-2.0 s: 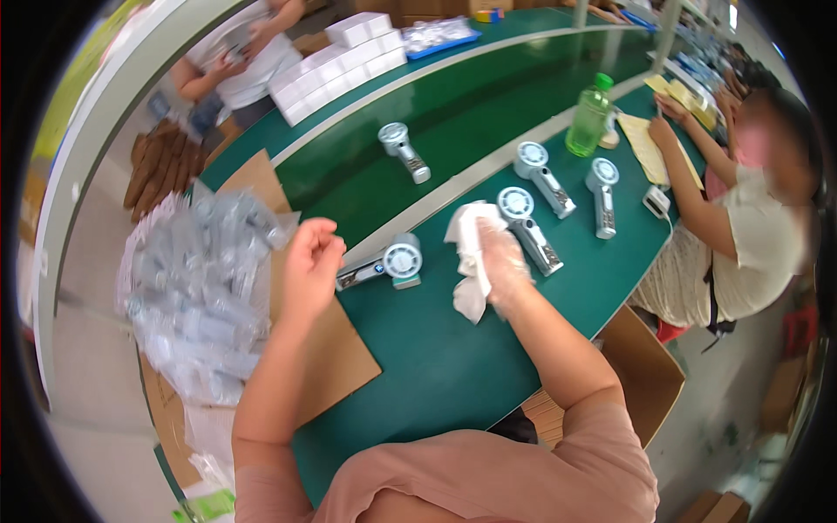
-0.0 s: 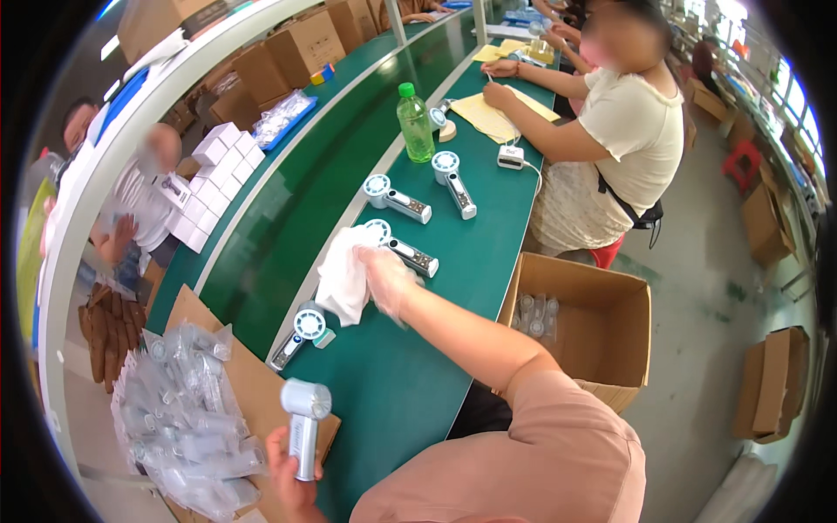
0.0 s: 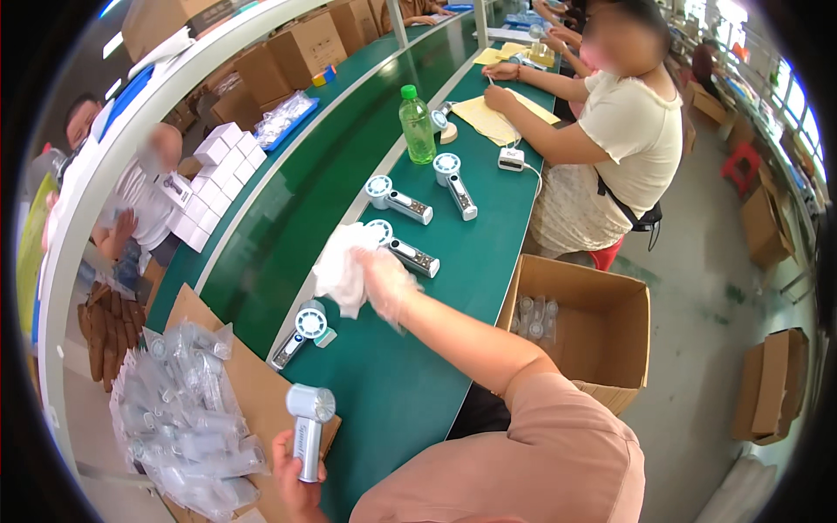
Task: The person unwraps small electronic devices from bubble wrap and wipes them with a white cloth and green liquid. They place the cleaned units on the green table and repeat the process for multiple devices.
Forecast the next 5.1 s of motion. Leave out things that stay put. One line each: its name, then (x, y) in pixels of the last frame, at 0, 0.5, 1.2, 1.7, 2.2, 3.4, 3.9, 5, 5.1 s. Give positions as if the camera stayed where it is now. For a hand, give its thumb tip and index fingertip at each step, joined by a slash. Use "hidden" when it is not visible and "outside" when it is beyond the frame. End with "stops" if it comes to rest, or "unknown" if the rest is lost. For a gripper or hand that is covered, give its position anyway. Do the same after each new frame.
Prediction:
white cloth: (343, 268) (285, 434) (287, 435) (287, 426) (288, 399) (319, 417) (337, 364) (358, 406) (358, 412)
light blue handheld fan: (310, 425) (303, 458) (302, 456) (307, 452) (272, 430) (273, 390) (289, 340) (308, 432) (304, 436)
bubble wrap pouch: outside outside outside outside outside outside (229, 488) (242, 437) (242, 438)
left hand: (292, 459)/(285, 430) (296, 467)/(280, 443) (316, 469)/(309, 454) (327, 467)/(322, 453) (300, 451)/(305, 437) (267, 518)/(258, 519) (253, 502)/(249, 495) (291, 422)/(298, 423) (289, 423)/(296, 424)
right hand: (352, 248)/(338, 254) (294, 435)/(289, 428) (291, 433)/(278, 416) (295, 434)/(283, 417) (277, 390)/(272, 384) (310, 437)/(304, 414) (310, 385)/(304, 363) (337, 423)/(349, 417) (338, 422)/(353, 420)

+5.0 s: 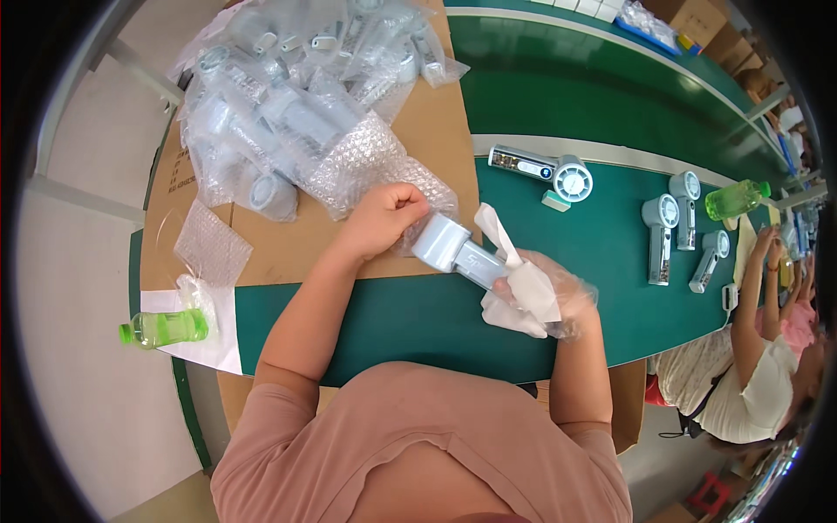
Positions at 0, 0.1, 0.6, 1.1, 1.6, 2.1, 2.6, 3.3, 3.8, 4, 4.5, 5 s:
white cloth: (521, 288) (511, 289) (483, 283) (503, 277) (493, 287) (517, 276) (539, 270) (520, 266) (539, 268) (554, 257) (520, 262) (508, 255)
light blue handheld fan: (462, 254) (449, 249) (459, 248) (466, 215) (442, 250) (465, 224) (498, 214) (470, 225) (482, 226) (510, 205) (469, 221) (472, 202)
bubble wrap pouch: (379, 170) (377, 170) (408, 136) (477, 108) (483, 168) (455, 163) (436, 147) (431, 141) (431, 146) (428, 145) (433, 124) (424, 125)
left hand: (424, 206)/(426, 213) (421, 204)/(423, 211) (453, 216)/(446, 213) (422, 200)/(412, 173) (395, 204)/(423, 181) (416, 232)/(412, 205) (441, 200)/(440, 205) (419, 196)/(415, 198) (442, 192)/(442, 188) (444, 178)/(438, 179) (464, 166)/(457, 165) (450, 162)/(445, 166)
right hand: (491, 278)/(491, 277) (487, 276)/(488, 282) (461, 269)/(464, 264) (490, 254)/(477, 248) (467, 290)/(475, 286) (500, 252)/(489, 251) (534, 244)/(514, 234) (509, 234)/(500, 248) (525, 247)/(523, 240) (545, 233)/(539, 227) (505, 248)/(501, 238) (493, 235)/(493, 236)

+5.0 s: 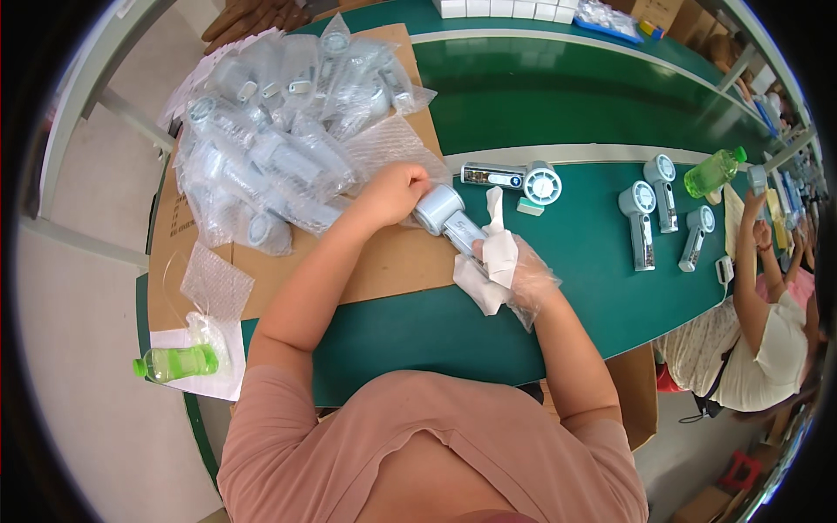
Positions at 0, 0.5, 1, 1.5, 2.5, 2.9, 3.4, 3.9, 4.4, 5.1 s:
white cloth: (490, 264) (488, 256) (491, 261) (480, 270) (532, 331) (518, 253) (512, 267) (508, 271) (506, 277) (501, 271)
light blue handheld fan: (451, 220) (470, 201) (479, 199) (453, 216) (380, 255) (296, 128) (310, 133) (319, 130) (323, 139) (423, 94)
bubble wrap pouch: (395, 154) (450, 100) (454, 146) (430, 183) (375, 249) (301, 134) (314, 136) (322, 132) (326, 142) (423, 94)
left hand: (427, 185)/(423, 189) (443, 222)/(436, 206) (462, 236)/(463, 229) (457, 237)/(465, 227) (343, 188)/(343, 196) (324, 176)/(327, 150) (330, 187)/(339, 167) (329, 170)/(332, 156) (341, 174)/(333, 154) (418, 142)/(430, 116)
right hand: (473, 247)/(475, 248) (473, 235)/(475, 240) (488, 238)/(477, 236) (473, 241)/(465, 236) (511, 296)/(510, 261) (525, 225)/(507, 217) (520, 232)/(510, 227) (518, 231)/(505, 233) (510, 240)/(501, 237) (508, 235)/(496, 236)

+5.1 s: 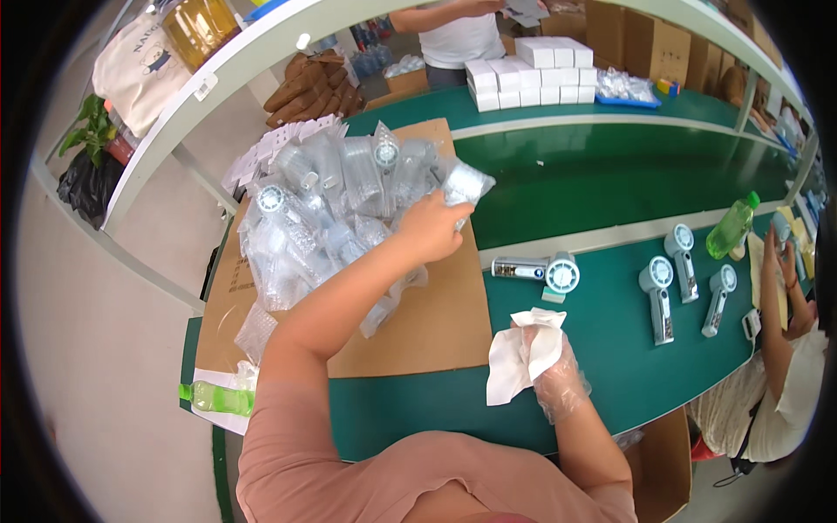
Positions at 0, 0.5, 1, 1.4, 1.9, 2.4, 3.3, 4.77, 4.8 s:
white cloth: (523, 353) (540, 359) (538, 353) (542, 340) (689, 335) (643, 284) (502, 317) (501, 331) (496, 332)
light blue handheld fan: (459, 194) (439, 168) (429, 150) stops
light blue handheld fan: (658, 297) (658, 297) (658, 297) (658, 297) (658, 297) (661, 278) (442, 308) (423, 300) (423, 300)
green plastic bottle: (218, 397) (218, 397) (218, 397) (218, 397) (218, 397) (218, 397) (218, 397) (420, 402) (422, 402)
bubble wrap pouch: (459, 194) (439, 168) (429, 150) stops
left hand: (455, 237)/(466, 214) (438, 193)/(443, 184) (446, 195)/(443, 179) (439, 241)/(443, 216) (440, 347)/(445, 326) (447, 370)/(451, 353) (418, 349)/(414, 329) (440, 386)/(449, 377) (453, 384)/(461, 385)
right hand: (529, 322)/(520, 322) (539, 327)/(535, 329) (540, 320)/(530, 324) (569, 318)/(541, 302) (733, 353)/(725, 299) (646, 286)/(668, 284) (536, 294)/(505, 283) (521, 308)/(485, 304) (513, 312)/(483, 306)

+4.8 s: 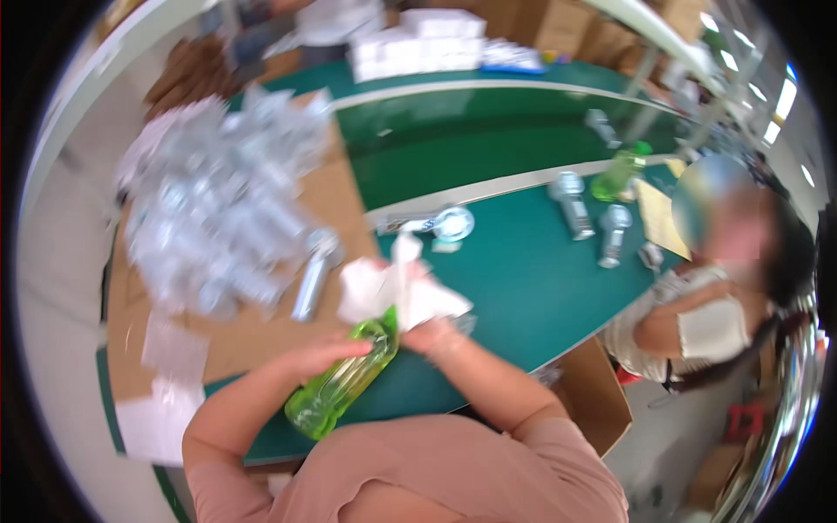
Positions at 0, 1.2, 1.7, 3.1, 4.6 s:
white cloth: (399, 288) (421, 276) (423, 270) (374, 286) (456, 352)
light blue handheld fan: (315, 271) (315, 271) (315, 271) (390, 281) (447, 294)
green plastic bottle: (341, 375) (141, 426) stops
bubble wrap pouch: (174, 349) (174, 349) (174, 349) (174, 349) (306, 263)
left hand: (368, 349)/(375, 350) (131, 407)/(121, 432) (285, 327)/(262, 308) (382, 327)/(357, 302) (363, 297)/(352, 296)
right hand: (413, 265)/(381, 264) (438, 256)/(419, 246) (439, 250)/(418, 240) (374, 289)/(375, 272) (450, 339)/(450, 316)

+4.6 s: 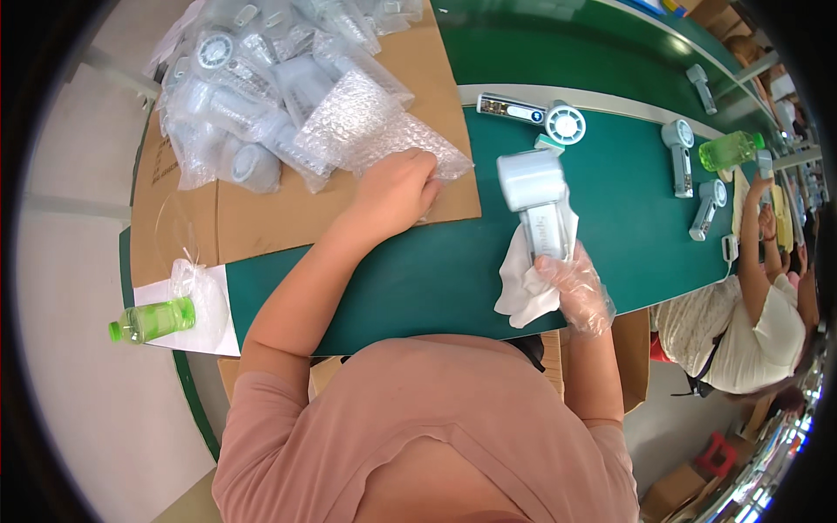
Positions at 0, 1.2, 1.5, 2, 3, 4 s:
white cloth: (534, 275) (429, 267) (450, 241) (501, 257) (731, 199) (495, 193)
light blue handheld fan: (538, 203) (403, 170) (443, 166) (463, 227) (407, 27) (407, 27)
light blue handheld fan: (680, 154) (680, 154) (680, 154) (680, 154) (680, 154) (465, 165)
bubble wrap pouch: (373, 131) (384, 45) (447, 127) (453, 205) (406, 32) (406, 32)
left hand: (438, 181)/(424, 177) (402, 169)/(408, 153) (436, 188)/(422, 170) (430, 194)/(433, 200) (363, 64)/(368, 53) (450, 226)/(443, 171)
right hand: (534, 259)/(534, 229) (455, 210)/(415, 216) (462, 197)/(436, 204) (484, 270)/(494, 252) (743, 195)/(735, 188) (540, 177)/(500, 153)

